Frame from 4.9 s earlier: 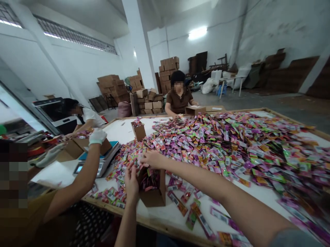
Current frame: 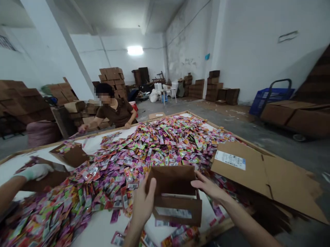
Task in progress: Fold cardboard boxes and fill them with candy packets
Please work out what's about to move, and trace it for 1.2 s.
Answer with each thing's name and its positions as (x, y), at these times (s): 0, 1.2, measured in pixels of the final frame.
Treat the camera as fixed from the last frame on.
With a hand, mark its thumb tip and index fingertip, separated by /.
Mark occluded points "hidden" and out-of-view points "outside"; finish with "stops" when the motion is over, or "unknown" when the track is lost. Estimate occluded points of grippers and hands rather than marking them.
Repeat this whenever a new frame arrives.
brown cardboard box with white label: (174, 196) (183, 197)
left hand: (155, 180)/(154, 174) (194, 181)/(185, 177)
right hand: (190, 183)/(185, 171) (171, 211)/(175, 201)

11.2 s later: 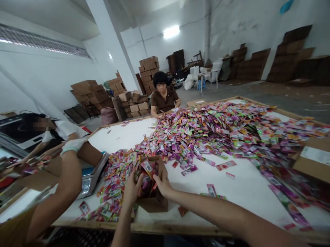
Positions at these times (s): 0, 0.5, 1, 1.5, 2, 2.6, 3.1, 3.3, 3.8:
brown cardboard box with white label: (152, 189) (163, 187) (167, 182) (170, 177) (174, 172) stops
brown cardboard box with white label: (316, 163) (316, 163) outside (321, 176) (257, 185) (257, 186) (249, 178) (252, 183) (253, 189)
bunch of colorful candy packets: (147, 176) (155, 178) (157, 177) (158, 175) stops
left hand: (142, 174)/(140, 167) (152, 177)/(154, 173) (228, 175)/(225, 164) (259, 163)/(242, 157) unknown
right hand: (153, 177)/(164, 172) (198, 191)/(192, 181) outside/(322, 164) (317, 215)/outside (292, 168)/(301, 157) (269, 183)/(259, 157) (252, 192)/(252, 174) (222, 199)/(227, 181) (225, 202)/(233, 194)

